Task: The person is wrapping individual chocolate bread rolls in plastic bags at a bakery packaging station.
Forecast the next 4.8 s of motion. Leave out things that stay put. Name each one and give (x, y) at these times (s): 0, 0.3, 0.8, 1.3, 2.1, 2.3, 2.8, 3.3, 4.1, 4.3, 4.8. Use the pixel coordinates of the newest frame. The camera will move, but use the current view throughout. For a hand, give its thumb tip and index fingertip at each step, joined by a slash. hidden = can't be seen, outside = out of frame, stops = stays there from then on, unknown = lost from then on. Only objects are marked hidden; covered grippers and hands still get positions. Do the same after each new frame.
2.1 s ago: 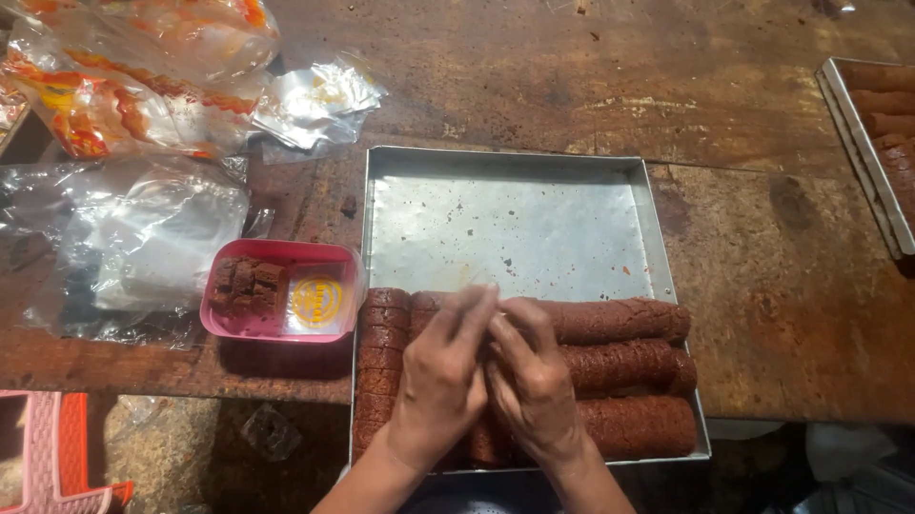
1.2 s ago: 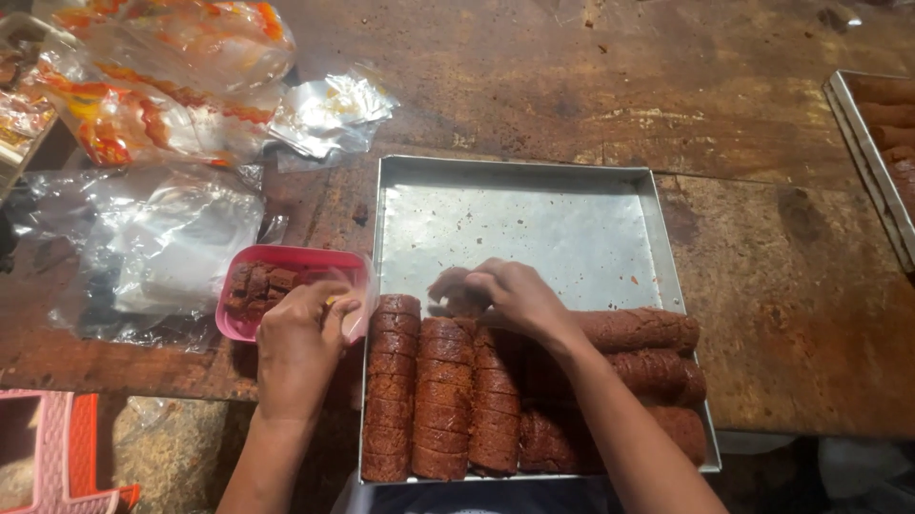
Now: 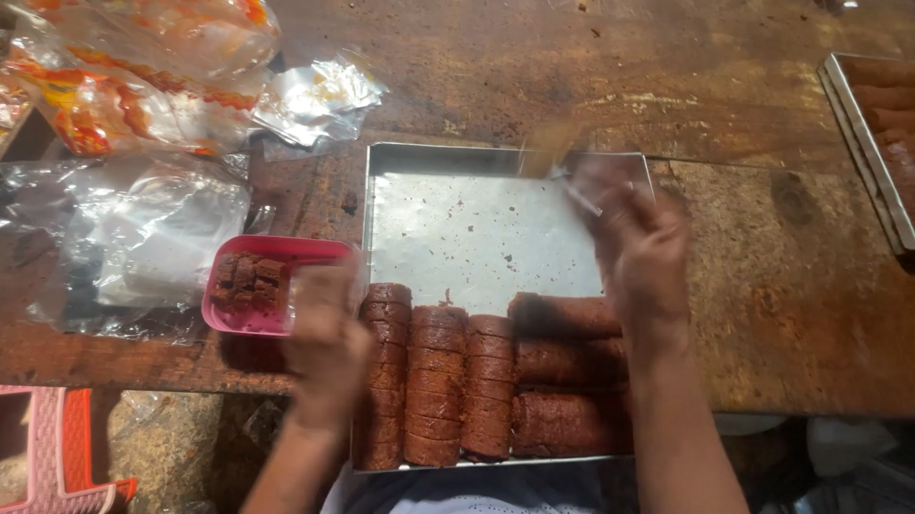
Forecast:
chocolate roll slice: (439, 317) (438, 318) (487, 270) (531, 346) (493, 343) (495, 342) (516, 397) hidden hidden hidden hidden
chocolate roll slice: (387, 294) (387, 294) (387, 294) (387, 294) (387, 294) (387, 294) (386, 295) (385, 295) (487, 318) (482, 328) hidden
small clear bag with yellow logo: (326, 291) (329, 289) (330, 290) (327, 298) (428, 308) (469, 297) (525, 390) hidden hidden hidden hidden
small clear bag with yellow logo: hidden hidden hidden hidden (320, 300) (320, 300) (320, 300) (336, 293) (442, 286) (432, 268) hidden
left hand: (334, 311)/(362, 253) (338, 311)/(337, 271) (339, 306)/(336, 289) (329, 306)/(339, 297) (441, 369)/(468, 299) (469, 358)/(491, 298) (407, 304)/(428, 294) (343, 294)/(319, 287) (453, 347)/(473, 273) (456, 338)/(482, 271) (344, 287)/(334, 260)
right hand: (606, 191)/(590, 172) (439, 330)/(443, 324) (506, 260)/(488, 271) (516, 378)/(542, 313) (494, 374)/(504, 321) (495, 363)/(506, 336) (520, 366)/(510, 365) (388, 302)/(388, 286) (478, 343)/(518, 291) (473, 338)/(478, 299) (494, 203)/(496, 176)

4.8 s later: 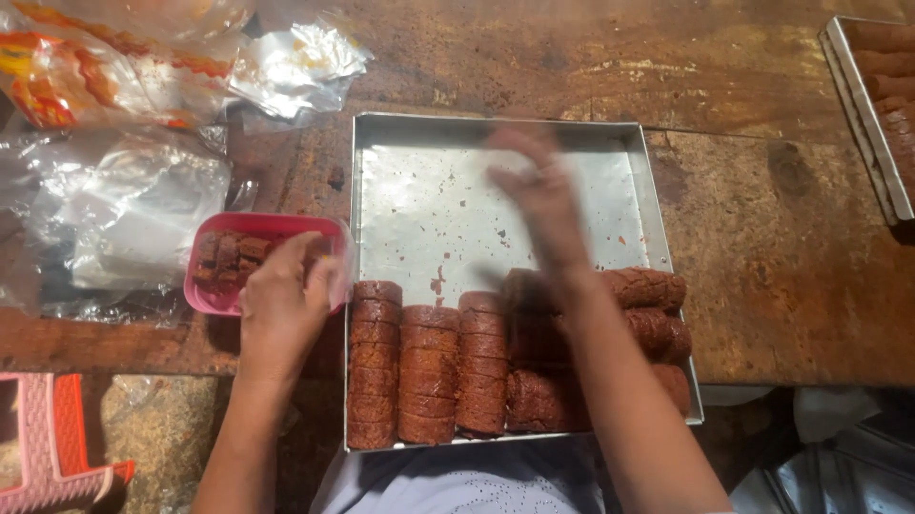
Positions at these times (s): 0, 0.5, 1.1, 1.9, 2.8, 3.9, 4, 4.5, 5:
chocolate roll slice: (376, 291) (416, 259) (493, 329) (536, 325) (494, 322) hidden hidden hidden hidden
chocolate roll slice: (482, 303) (482, 303) (482, 303) (482, 303) hidden (481, 270) (501, 251) (516, 299) (495, 295)
small clear bag with yellow logo: (314, 274) (320, 272) (457, 287) (447, 268) (464, 277) hidden hidden hidden hidden
small clear bag with yellow logo: hidden hidden (302, 277) (302, 277) (302, 277) (314, 276) (320, 268) (466, 272) (503, 303)
left hand: (329, 265)/(318, 237) (312, 285)/(315, 260) (453, 309)/(466, 276) (453, 314)/(466, 297) (476, 338)/(500, 269) (321, 279)/(320, 261) (314, 292)/(332, 260) (478, 333)/(498, 257) (494, 375)/(532, 325)
right hand: (485, 173)/(486, 144) (421, 244)/(408, 236) (513, 363)/(488, 302) (553, 352)/(541, 289) (505, 345)/(502, 302) (485, 248)/(482, 250) (522, 233)/(507, 237) (506, 320)/(548, 279) (488, 308)/(501, 318)

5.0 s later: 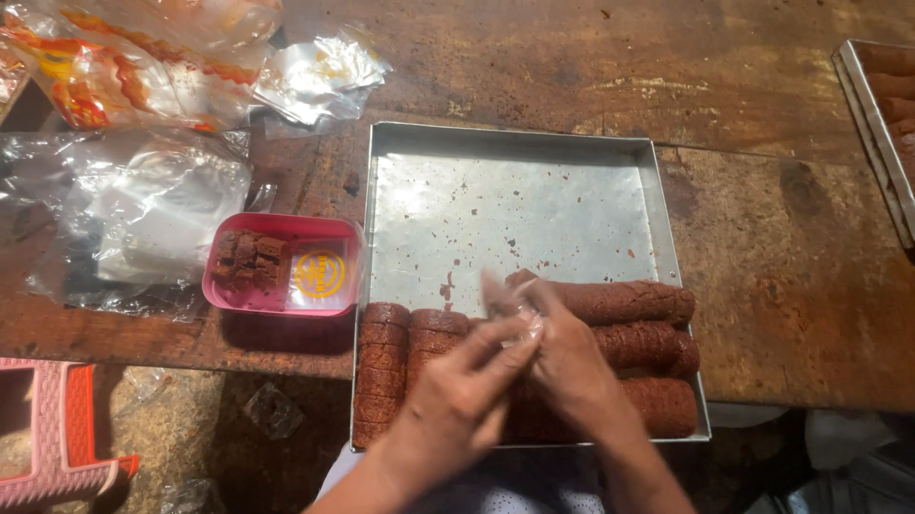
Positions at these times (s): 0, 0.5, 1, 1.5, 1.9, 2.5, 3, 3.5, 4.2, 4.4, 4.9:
chocolate roll slice: hidden (511, 298) (537, 311) (503, 332) (494, 356) hidden hidden hidden hidden hidden hidden
chocolate roll slice: (488, 330) (488, 330) (488, 330) (487, 326) (487, 324) (486, 320) (505, 311) (505, 319) hidden hidden hidden
chocolate roll slice: (439, 320) (439, 320) (439, 320) (439, 320) (439, 320) (439, 320) (439, 320) (439, 320) (439, 320) (438, 305) (498, 313)
small clear bag with yellow logo: (317, 274) (332, 266) (381, 245) (472, 273) (510, 340) hidden hidden hidden hidden hidden hidden
small clear bag with yellow logo: hidden hidden (314, 275) (314, 275) (314, 275) (333, 263) (423, 238) (475, 271) hidden hidden hidden
small clear bag with yellow logo: hidden hidden hidden hidden hidden hidden (319, 274) (319, 274) (333, 263) (323, 259) (415, 266)
left hand: (500, 378)/(540, 330) (344, 280)/(344, 249) (391, 294)/(413, 262) (488, 337)/(519, 278) (441, 340)/(470, 318) (347, 271)/(323, 270) (434, 307)/(449, 252) (488, 338)/(518, 271) (345, 276)/(337, 253) (353, 263)/(327, 261) (453, 338)/(479, 272)
right hand: (496, 313)/(508, 324) (528, 287)/(511, 293) (554, 333)/(534, 267) (531, 356)/(508, 312) (546, 345)/(530, 345) (480, 312)/(487, 319) (526, 334)/(518, 318) (498, 327)/(500, 280) (454, 326)/(449, 297) (448, 310)/(451, 306) (506, 346)/(507, 320)

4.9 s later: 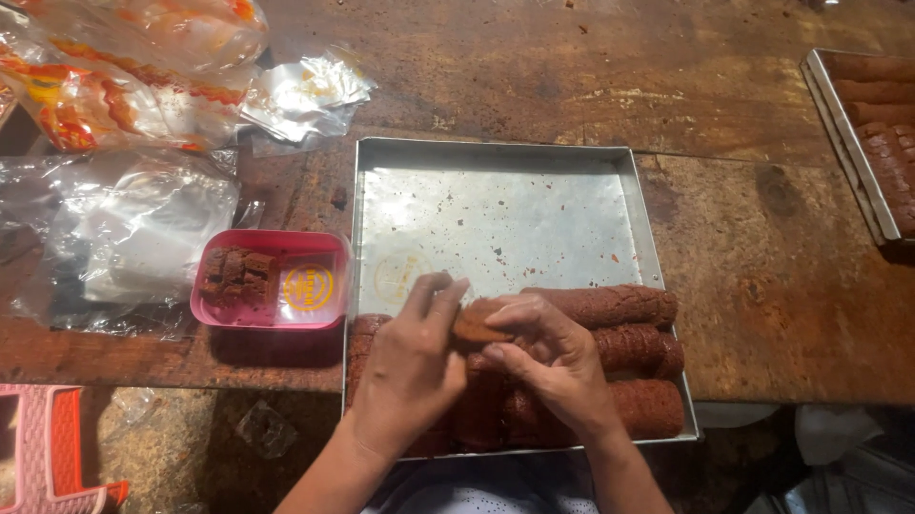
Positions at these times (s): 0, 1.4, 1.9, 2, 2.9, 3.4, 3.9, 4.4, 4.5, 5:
chocolate roll slice: (369, 324) (391, 309) (465, 306) (482, 299) hidden hidden hidden hidden hidden hidden
chocolate roll slice: (424, 351) (424, 351) (423, 351) (423, 351) (420, 352) (473, 292) (487, 300) (477, 313) (478, 311) (480, 299)
small clear bag with yellow logo: (307, 288) (331, 277) (393, 269) (412, 271) hidden hidden hidden hidden hidden hidden
small clear bag with yellow logo: hidden hidden (317, 286) (317, 286) (319, 276) (335, 286) (448, 261) (434, 279) (435, 274) (482, 294)
left hand: (443, 349)/(466, 283) (337, 282)/(317, 279) (424, 341)/(448, 266) (446, 336)/(465, 258) (328, 294)/(321, 254) (335, 295)/(353, 260) (454, 332)/(479, 262) (453, 328)/(472, 261) (452, 343)/(475, 275) (489, 371)/(514, 313)
right hand: (493, 355)/(494, 330) (390, 304)/(397, 313) (474, 337)/(480, 315) (472, 334)/(520, 265) (430, 362)/(424, 347) (483, 311)/(480, 284) (498, 334)/(510, 302) (491, 338)/(504, 307) (484, 338)/(478, 308) (479, 306)/(493, 305)

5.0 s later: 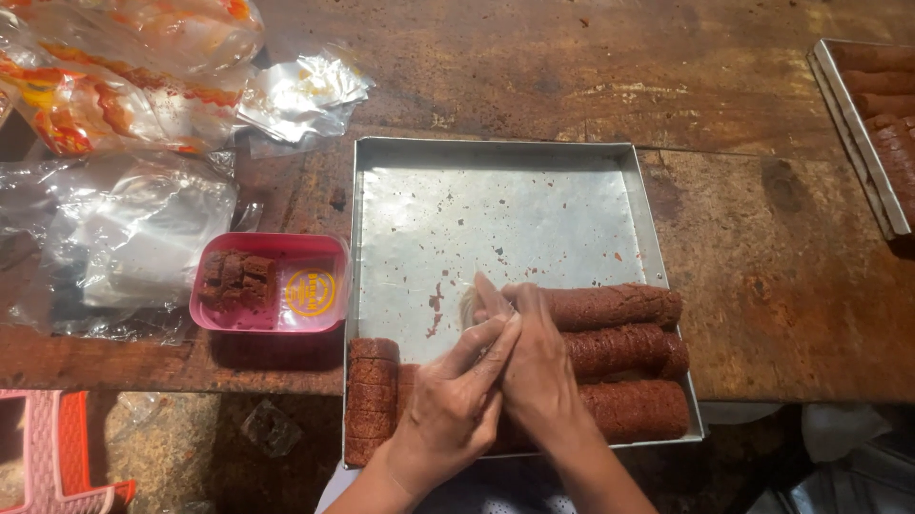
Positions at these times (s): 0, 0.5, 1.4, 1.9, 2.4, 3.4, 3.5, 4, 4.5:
chocolate roll slice: (482, 304) (554, 68) hidden hidden hidden hidden hidden hidden hidden
chocolate roll slice: (479, 366) (479, 366) (481, 315) (485, 293) hidden hidden hidden hidden hidden
small clear bag with yellow logo: (483, 303) (582, 79) hidden hidden hidden hidden hidden hidden hidden
small clear bag with yellow logo: (309, 293) (320, 285) (410, 286) (492, 290) hidden hidden hidden hidden hidden
small clear bag with yellow logo: hidden hidden (306, 295) (306, 295) (324, 283) (445, 279) (448, 280) (482, 304) hidden
small clear bag with yellow logo: hidden hidden hidden hidden hidden (304, 294) (304, 294) (304, 294) (320, 277)
left hand: (491, 379)/(516, 321) (334, 298)/(324, 256) (451, 342)/(471, 287) (502, 360)/(529, 305) (339, 300)/(334, 262) (466, 346)/(481, 275) (460, 346)/(482, 263) (479, 380)/(513, 316) (330, 291)/(327, 279)
right hand: (481, 311)/(495, 309) (628, 146)/(644, 87) (482, 346)/(487, 319) (483, 330)/(481, 312) (481, 384)/(491, 359) (489, 340)/(518, 290) (490, 340)/(508, 303) (470, 305)/(475, 301) (393, 353)/(388, 337)

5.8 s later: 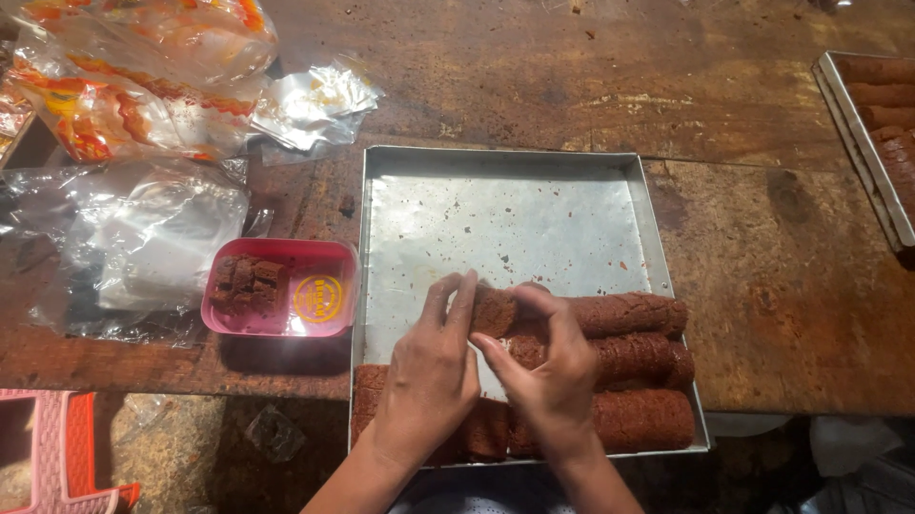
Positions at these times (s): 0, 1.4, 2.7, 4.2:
chocolate roll slice: (435, 383) (435, 383) (429, 372) (509, 313)
small clear bag with yellow logo: (317, 298) (386, 266) hidden hidden
small clear bag with yellow logo: hidden (319, 297) (332, 283) (510, 311)
left hand: (466, 341)/(475, 272) (399, 325)/(424, 285) (344, 294)/(327, 297) (515, 397)/(549, 352)
right hand: (474, 340)/(515, 289) (505, 377)/(480, 314) (437, 376)/(436, 370) (507, 320)/(516, 337)

